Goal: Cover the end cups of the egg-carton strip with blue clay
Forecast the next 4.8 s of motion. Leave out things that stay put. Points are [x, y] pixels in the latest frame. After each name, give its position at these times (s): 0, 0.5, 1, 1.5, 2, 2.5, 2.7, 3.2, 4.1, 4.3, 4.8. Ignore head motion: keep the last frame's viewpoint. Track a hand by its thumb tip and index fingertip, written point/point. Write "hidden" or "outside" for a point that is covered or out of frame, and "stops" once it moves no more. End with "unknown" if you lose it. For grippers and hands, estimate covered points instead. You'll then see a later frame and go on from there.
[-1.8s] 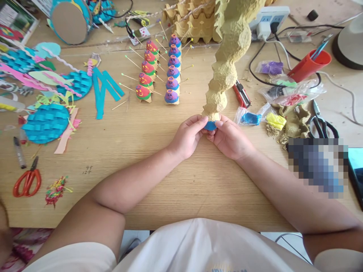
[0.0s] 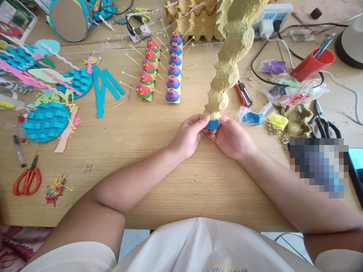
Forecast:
egg-carton strip with blue clay tip: [228, 66] [228, 67] [225, 67] [225, 66] [226, 66] [226, 66] [226, 66] [225, 65] [222, 63] stops
left hand: [213, 109]/[209, 124] [211, 105]/[210, 123] [212, 108]/[208, 122] [209, 105]/[210, 121] [209, 104]/[210, 120] [212, 107]/[209, 123] [209, 105]/[209, 122] [211, 107]/[207, 127] [202, 99]/[209, 120] stops

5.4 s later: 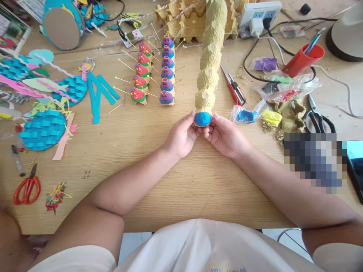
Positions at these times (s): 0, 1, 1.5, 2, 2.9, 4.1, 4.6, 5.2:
egg-carton strip with blue clay tip: [210, 65] [207, 77] [206, 78] [206, 78] [202, 88] stops

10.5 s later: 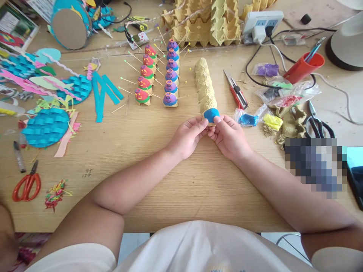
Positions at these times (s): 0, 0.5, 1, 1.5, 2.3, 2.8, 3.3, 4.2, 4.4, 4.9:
egg-carton strip with blue clay tip: [205, 90] [210, 90] [210, 85] [209, 83] [220, 69] [219, 70] [218, 73] [214, 73] stops
left hand: [213, 114]/[211, 124] [210, 110]/[208, 126] [212, 113]/[209, 128] [210, 115]/[209, 124] [203, 105]/[208, 124] [211, 119]/[209, 128] [213, 122]/[206, 130] [209, 113]/[206, 125] [212, 117]/[207, 126] [207, 112]/[207, 124]
right hand: [213, 115]/[215, 124] [209, 120]/[213, 129] [208, 121]/[214, 128] [213, 119]/[213, 125] [215, 120]/[215, 130] [212, 123]/[216, 130] [209, 126]/[214, 130] [208, 123]/[213, 131] stops

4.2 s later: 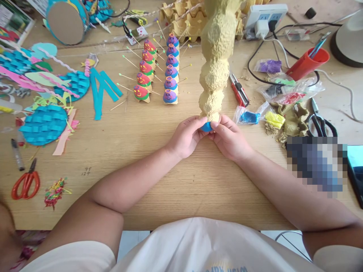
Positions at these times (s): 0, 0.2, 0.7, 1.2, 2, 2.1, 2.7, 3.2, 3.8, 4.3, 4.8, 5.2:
egg-carton strip with blue clay tip: [216, 68] [216, 68] [216, 69] [214, 71] [210, 84] [208, 86] [210, 88] [208, 95] [208, 98] [209, 97] [209, 93] [209, 93]
small plastic bag of blue clay: [249, 117] [249, 117] [249, 117] [249, 117] [249, 117] [249, 117] [249, 117] [249, 117] [246, 117] [247, 104] [241, 110] [239, 108]
left hand: [210, 111]/[207, 122] [213, 114]/[207, 123] [208, 110]/[207, 121] [200, 101]/[209, 118] [207, 106]/[208, 118] [203, 103]/[208, 116] [212, 128]/[205, 109] [208, 133]/[211, 119] [207, 135]/[213, 120] [209, 121]/[202, 108] [218, 112]/[214, 113] [214, 112]/[214, 119]
right hand: [209, 120]/[214, 128] [210, 120]/[214, 129] [210, 120]/[213, 128] [215, 111]/[215, 123] [215, 112]/[213, 120] [216, 112]/[212, 119] [214, 112]/[215, 120] [225, 107]/[231, 108] [238, 121]/[241, 111] [223, 104]/[233, 98] [214, 121]/[227, 102] [214, 126]/[219, 110]

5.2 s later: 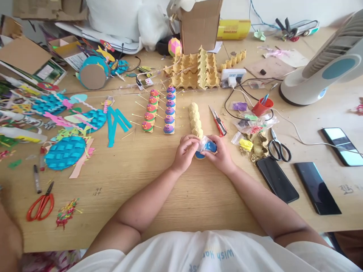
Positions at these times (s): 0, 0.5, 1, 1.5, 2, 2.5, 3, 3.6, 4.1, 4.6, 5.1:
left hand: [198, 143]/[201, 146] [199, 143]/[201, 148] [199, 144]/[199, 146] [204, 149]/[206, 150] [207, 150]/[203, 148] [201, 146]/[201, 148] [197, 142]/[194, 141] [200, 144]/[200, 140] [200, 144]/[202, 138] [203, 147]/[203, 140] [204, 147]/[204, 144]
right hand: [200, 152]/[204, 139] [198, 153]/[201, 141] [204, 150]/[207, 137] [206, 150]/[206, 151] [207, 149]/[204, 151] [204, 151]/[204, 153] [205, 151]/[207, 141] [206, 146]/[208, 139] [207, 147]/[209, 139] [206, 148]/[208, 142] [206, 148]/[207, 143]

